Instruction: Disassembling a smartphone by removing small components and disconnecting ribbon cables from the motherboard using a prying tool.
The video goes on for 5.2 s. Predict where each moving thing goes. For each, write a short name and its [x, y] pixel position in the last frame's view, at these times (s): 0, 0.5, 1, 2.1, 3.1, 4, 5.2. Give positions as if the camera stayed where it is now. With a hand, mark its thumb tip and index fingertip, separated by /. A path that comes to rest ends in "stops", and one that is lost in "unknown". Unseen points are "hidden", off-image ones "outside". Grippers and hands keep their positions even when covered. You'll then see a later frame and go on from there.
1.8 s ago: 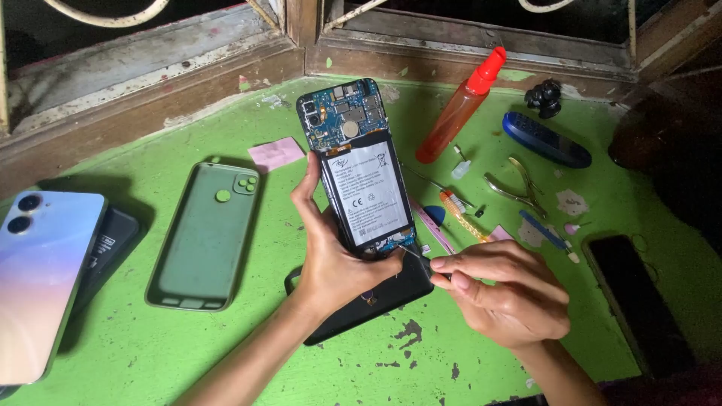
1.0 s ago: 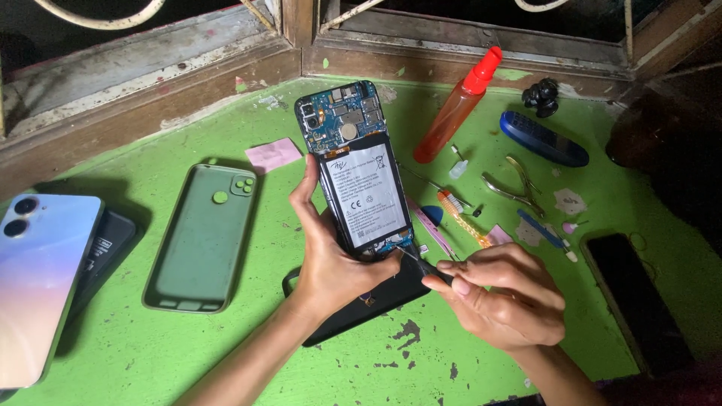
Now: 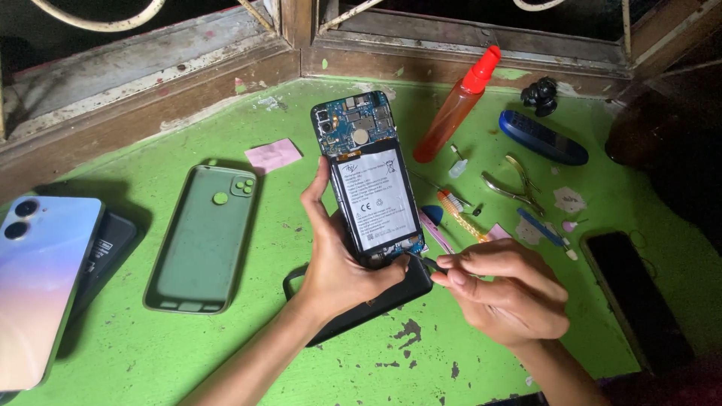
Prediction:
small black-handled screwdriver: [432, 265] [439, 265] [442, 260] [436, 265] [436, 264] [434, 264] [501, 220]
left hand: [404, 254]/[329, 160] [403, 257]/[330, 158] [385, 249]/[322, 160] [360, 251]/[319, 157] [358, 251]/[314, 159] [362, 252]/[315, 159] [397, 249]/[316, 155]
right hand: [438, 271]/[453, 277] [437, 270]/[461, 275] [441, 280]/[456, 266] [433, 273]/[457, 279] [438, 277]/[452, 271] [434, 263]/[448, 267] [514, 198]/[512, 188]

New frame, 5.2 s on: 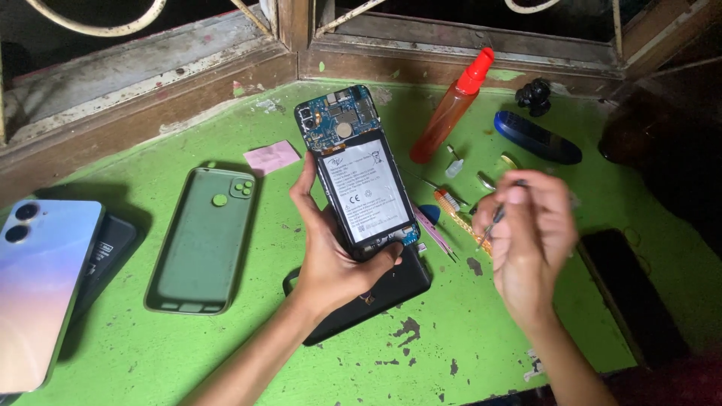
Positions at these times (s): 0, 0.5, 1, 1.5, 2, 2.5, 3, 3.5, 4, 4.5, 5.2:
opened smartphone with exposed battery and motherboard: [357, 173] [359, 173] [359, 171] [361, 170] [362, 175] [367, 180] [370, 187] stops
small black-handled screwdriver: [498, 215] [441, 226] [444, 225] [446, 225] [452, 223] [457, 223] [490, 213] [449, 249] [439, 251] [435, 257] [432, 259]
left hand: [396, 246]/[316, 154] [391, 245]/[316, 155] [381, 242]/[312, 152] [389, 244]/[314, 152] [381, 246]/[315, 155] [382, 243]/[324, 157] [384, 250]/[328, 160] [389, 250]/[334, 161] stops
right hand: [510, 194]/[507, 184] [417, 248]/[418, 225] [416, 248]/[419, 221] [417, 248]/[420, 221] [418, 246]/[420, 214] [420, 247]/[424, 218] [484, 219]/[491, 206] [443, 257]/[458, 243] [437, 260]/[453, 247] [430, 258]/[443, 251] [435, 259]/[444, 259]

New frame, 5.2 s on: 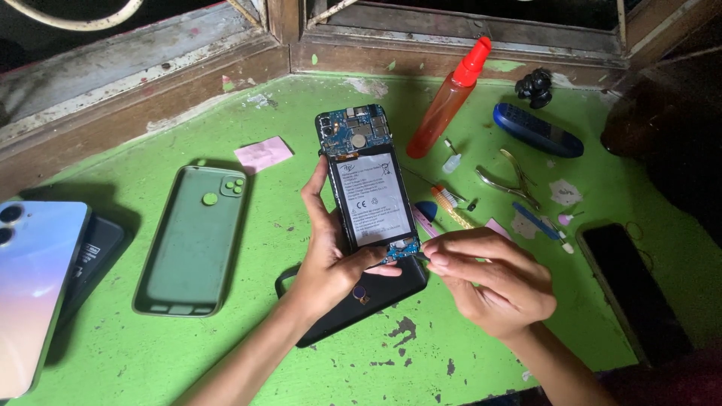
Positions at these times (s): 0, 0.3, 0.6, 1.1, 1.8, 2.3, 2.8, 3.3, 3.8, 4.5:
opened smartphone with exposed battery and motherboard: [368, 186] [366, 186] [368, 185] [369, 185] [366, 186] [353, 173] [336, 176] [315, 170] stops
small black-handled screwdriver: [425, 259] [425, 258] [421, 264] [495, 224] [469, 216] [433, 200] hidden hidden hidden hidden
left hand: [383, 251]/[326, 161] [383, 249]/[325, 161] [382, 246]/[325, 160] [376, 251]/[319, 156] [371, 250]/[344, 165] [360, 231]/[328, 160] [337, 234]/[312, 164] [316, 231]/[294, 161] [320, 229]/[294, 163] [320, 234]/[299, 166]
right hand: [429, 259]/[437, 259] [421, 262]/[438, 259] [412, 276]/[436, 268] [520, 218]/[534, 212] [449, 194]/[440, 177] [424, 204]/[419, 192] [416, 208]/[413, 196] [395, 274]/[390, 280] [395, 287]/[391, 279] [374, 297]/[374, 288]

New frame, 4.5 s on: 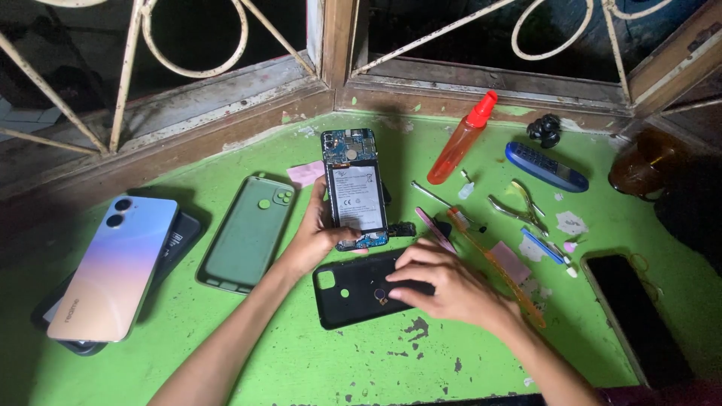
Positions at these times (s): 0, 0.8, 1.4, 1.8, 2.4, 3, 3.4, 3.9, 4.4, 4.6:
opened smartphone with exposed battery and motherboard: [354, 191] [357, 199] [354, 202] [353, 210] [343, 216] stops
round purple fingerprint sensor with flex cable: [380, 294] [366, 224] [355, 168] [355, 173] [348, 182] [348, 185] [338, 180] stops
left hand: [353, 239]/[340, 183] [350, 213]/[342, 189] [344, 194]/[342, 182] [339, 187]/[342, 182] [342, 178]/[343, 176] [344, 184]/[348, 172] [332, 179]/[336, 165] [335, 181]/[338, 167] stops
right hand: [396, 295]/[395, 287] [414, 243]/[405, 230] [363, 172]/[360, 158] [357, 177]/[363, 155] [348, 184]/[353, 161] [361, 188]/[376, 164] [354, 182]/[347, 179] [354, 183]/[349, 183] [370, 186]/[365, 191] [368, 187]/[359, 188]

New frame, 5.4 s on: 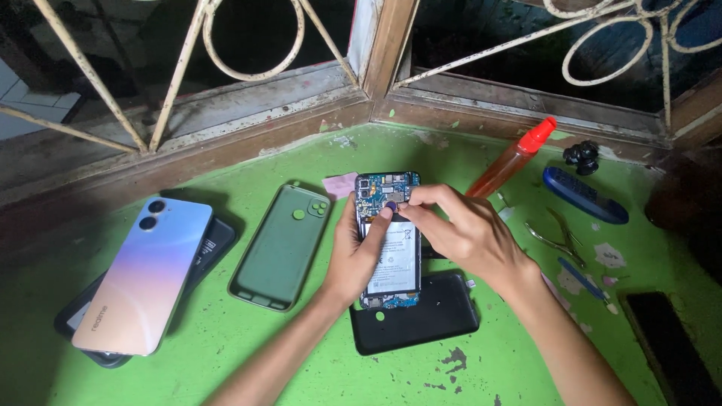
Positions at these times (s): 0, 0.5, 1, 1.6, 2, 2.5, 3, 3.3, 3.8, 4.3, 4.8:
round purple fingerprint sensor with flex cable: [391, 206] [389, 206] [392, 209] [396, 212] [395, 211] [399, 207] [407, 205] [406, 206] [406, 209] [403, 217] [403, 217]

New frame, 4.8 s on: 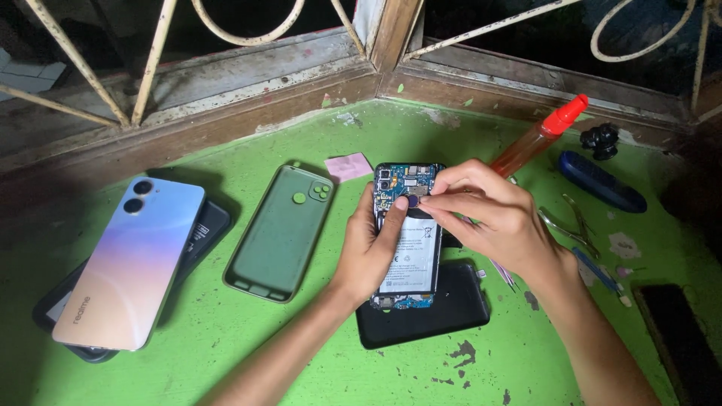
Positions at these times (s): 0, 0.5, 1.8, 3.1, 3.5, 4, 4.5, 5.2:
opened smartphone with exposed battery and motherboard: [406, 236] [405, 236] [412, 237] [408, 236] [408, 236] [374, 208] [364, 205] [376, 217]
round purple fingerprint sensor with flex cable: [412, 201] [410, 199] [415, 207] [410, 204] [408, 202] [366, 166] [356, 162] [370, 174]
left hand: [399, 195]/[408, 187] [411, 201]/[410, 190] [415, 208]/[414, 198] [407, 206]/[412, 191] [409, 202]/[412, 188] [370, 171]/[365, 161] [358, 176]/[351, 169] [376, 187]/[370, 181]
right hand: [432, 202]/[427, 205] [430, 199]/[422, 204] [431, 209]/[452, 189] [424, 207]/[443, 192] [418, 202]/[443, 190] [473, 248]/[459, 244] [456, 300]/[452, 298] [458, 304]/[452, 306]

